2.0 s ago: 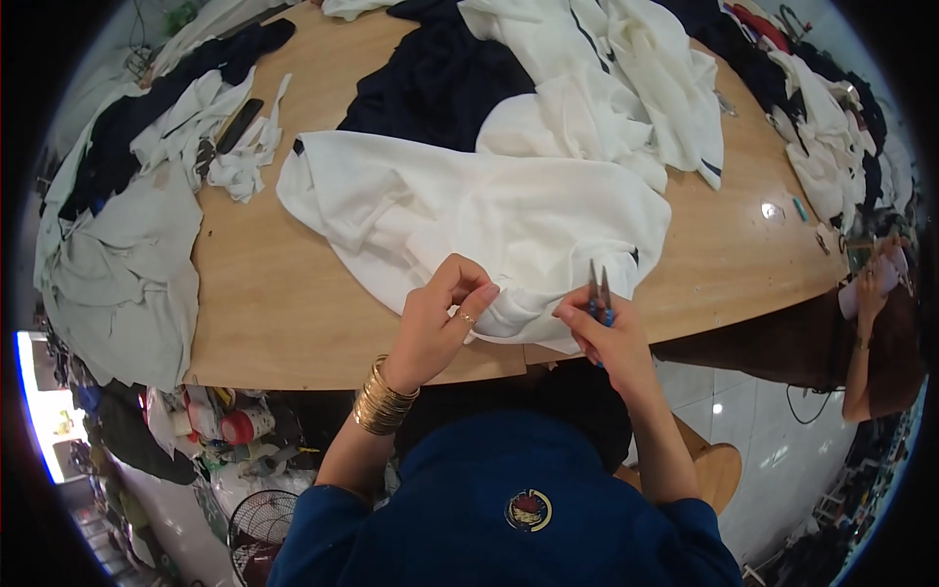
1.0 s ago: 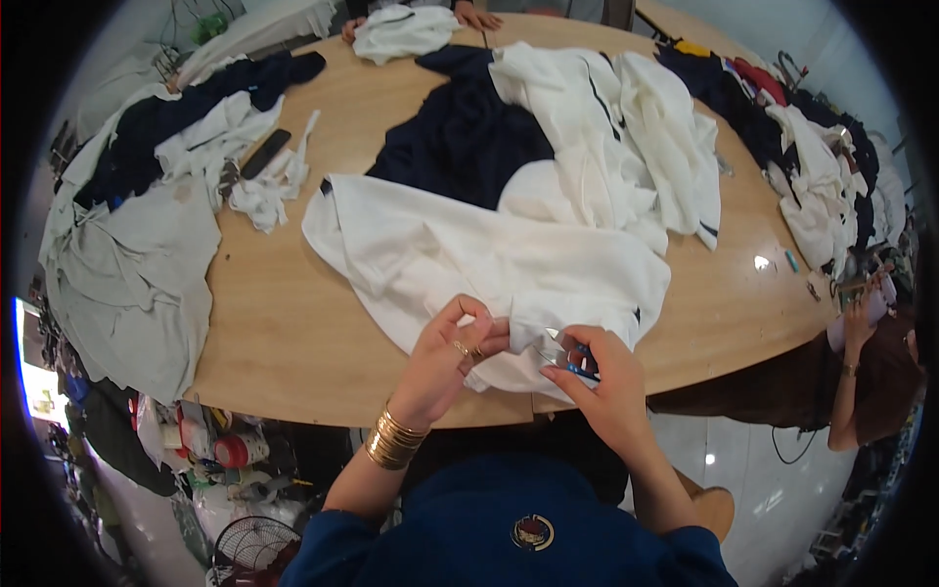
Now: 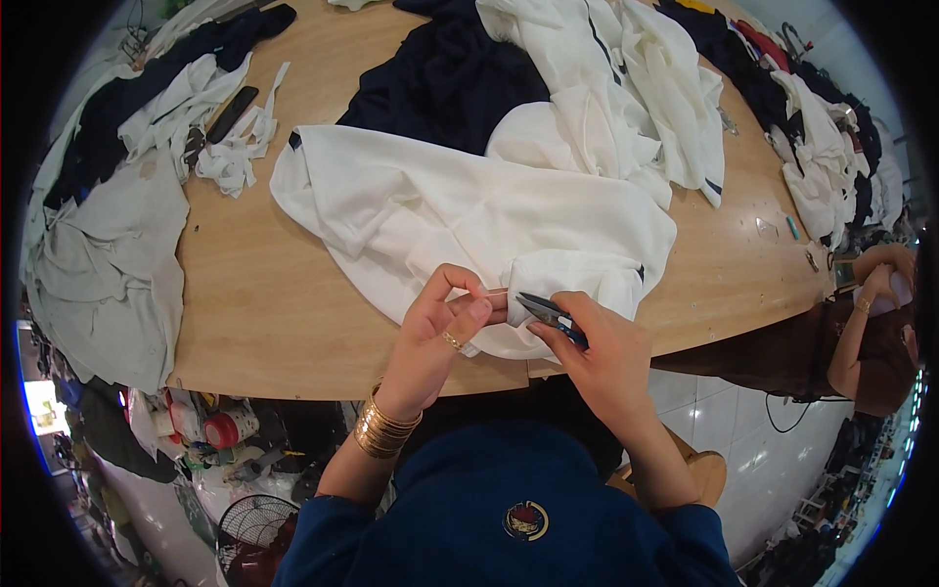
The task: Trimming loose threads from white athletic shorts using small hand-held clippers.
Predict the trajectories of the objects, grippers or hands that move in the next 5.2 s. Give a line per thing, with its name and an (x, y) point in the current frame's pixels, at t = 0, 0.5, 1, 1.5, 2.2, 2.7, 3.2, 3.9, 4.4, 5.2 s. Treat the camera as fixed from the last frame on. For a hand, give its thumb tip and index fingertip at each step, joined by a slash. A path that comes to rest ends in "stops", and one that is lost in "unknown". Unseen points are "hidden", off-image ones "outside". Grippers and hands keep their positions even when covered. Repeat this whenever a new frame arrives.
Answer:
white athletic shorts with navy stripe: (484, 232) (484, 234) (486, 234) (494, 233) (491, 227) (561, 237) (576, 241) (484, 243) stops
blue-handled thread clippers: (553, 317) (550, 321) (581, 323) (639, 289) (549, 307) (492, 299) (494, 302) (571, 325) (548, 318) (581, 339)
left hand: (486, 305)/(483, 290) (503, 316)/(488, 279) (517, 309)/(513, 279) (518, 298)/(526, 271) (517, 299)/(523, 275) (492, 291)/(493, 275) (482, 270)/(483, 254) (477, 280)/(486, 300) (486, 297)/(501, 313) (444, 301)/(451, 315)
right hand: (539, 326)/(558, 306) (537, 329)/(556, 311) (551, 335)/(569, 306) (591, 300)/(602, 278) (549, 308)/(552, 284) (518, 311)/(534, 279) (526, 314)/(530, 282) (557, 335)/(578, 322) (535, 328)/(562, 320) (562, 327)/(588, 315)

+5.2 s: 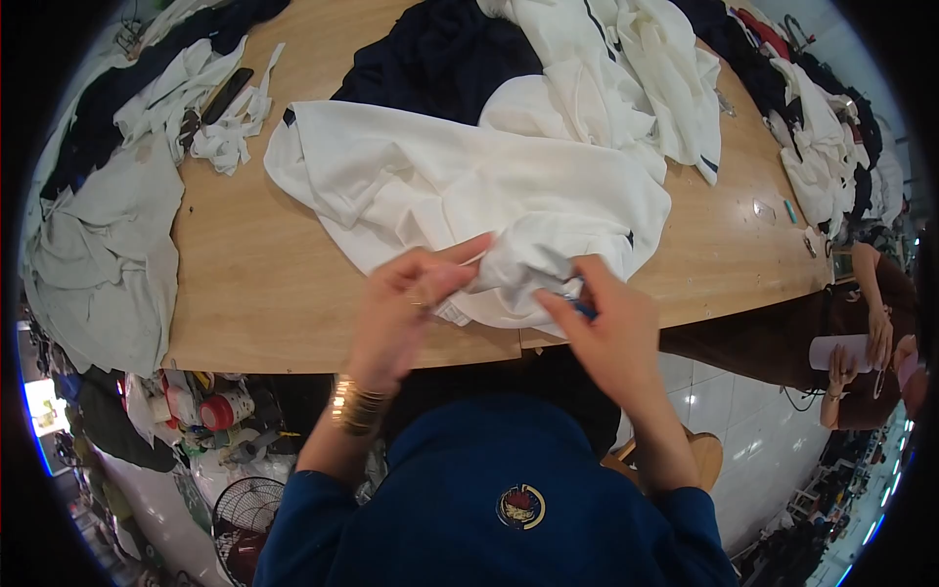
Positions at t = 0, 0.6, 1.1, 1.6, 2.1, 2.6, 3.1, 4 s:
white athletic shorts with navy stripe: (478, 207) (482, 208) (498, 208) (519, 208) (554, 209) (539, 211) (495, 207) (499, 207)
blue-handled thread clippers: (575, 304) (523, 249) (556, 338) (590, 297) (519, 257) (535, 350) (584, 332) (563, 306)
left hand: (436, 262)/(443, 277) (425, 240)/(423, 248) (497, 218)/(531, 215) (510, 259)/(530, 253) (491, 256)/(491, 229) (526, 305)/(525, 270) (523, 332)/(527, 315) (528, 327)/(531, 311)
right hand: (556, 290)/(583, 279) (511, 265)/(518, 245) (559, 336)/(548, 319) (561, 285)/(564, 247) (526, 268)/(534, 247) (543, 330)/(543, 313) (565, 355)/(587, 312) (548, 314)/(572, 299)

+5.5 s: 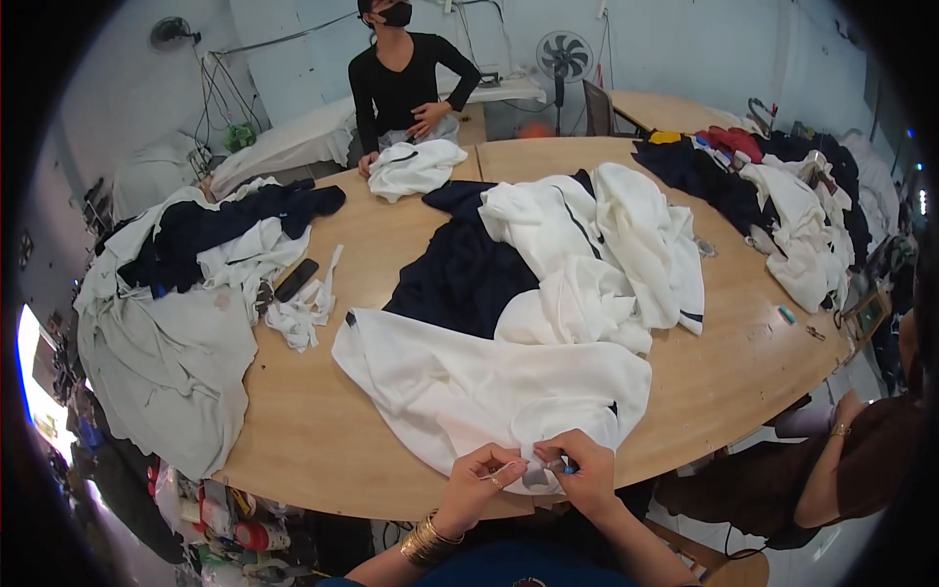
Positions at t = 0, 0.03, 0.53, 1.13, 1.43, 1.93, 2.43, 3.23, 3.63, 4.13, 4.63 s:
blue-handled thread clippers: (560, 465) (558, 466) (598, 451) (577, 446) (596, 456) (584, 472) (602, 467) (571, 459) (568, 452) stops
left hand: (520, 467)/(518, 464) (519, 467)/(519, 464) (472, 486)/(464, 484) (528, 447)/(528, 445) (524, 436)/(535, 434) (529, 445)/(538, 439) (530, 448)/(533, 439) (533, 440)/(529, 432) stops
right hand: (543, 455)/(543, 442) (544, 455)/(543, 444) (585, 447)/(586, 442) (556, 448)/(550, 448) (573, 457)/(576, 441) (554, 461)/(554, 447) (568, 460)/(573, 445) (554, 465)/(575, 452) (554, 457)/(572, 450) stops

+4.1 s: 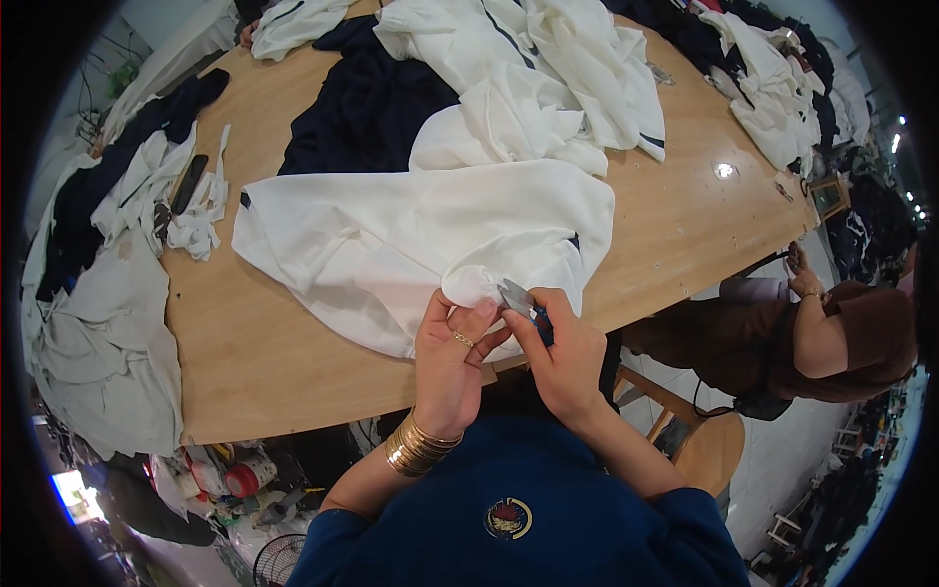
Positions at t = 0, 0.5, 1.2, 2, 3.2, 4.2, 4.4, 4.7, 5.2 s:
white athletic shorts with navy stripe: (434, 249) (436, 249) (436, 249) (454, 253) (469, 253) (439, 284) (429, 271) (415, 275) (407, 278)
blue-handled thread clippers: (527, 308) (523, 309) (523, 312) (572, 265) (598, 292) (640, 246) (627, 214) (519, 261) (515, 258)
left hand: (484, 302)/(476, 281) (479, 303)/(470, 281) (477, 304)/(464, 289) (466, 285)/(460, 257) (470, 290)/(469, 304) (350, 377)/(352, 368) (304, 299)/(302, 288) (338, 243)/(331, 231) (310, 275)/(311, 275)
right hand: (510, 313)/(529, 301) (505, 318)/(527, 303) (510, 320)/(526, 307) (560, 271)/(563, 270) (569, 314)/(560, 308) (612, 250)/(613, 241) (602, 214)/(612, 199) (507, 261)/(511, 242) (504, 267)/(503, 253)

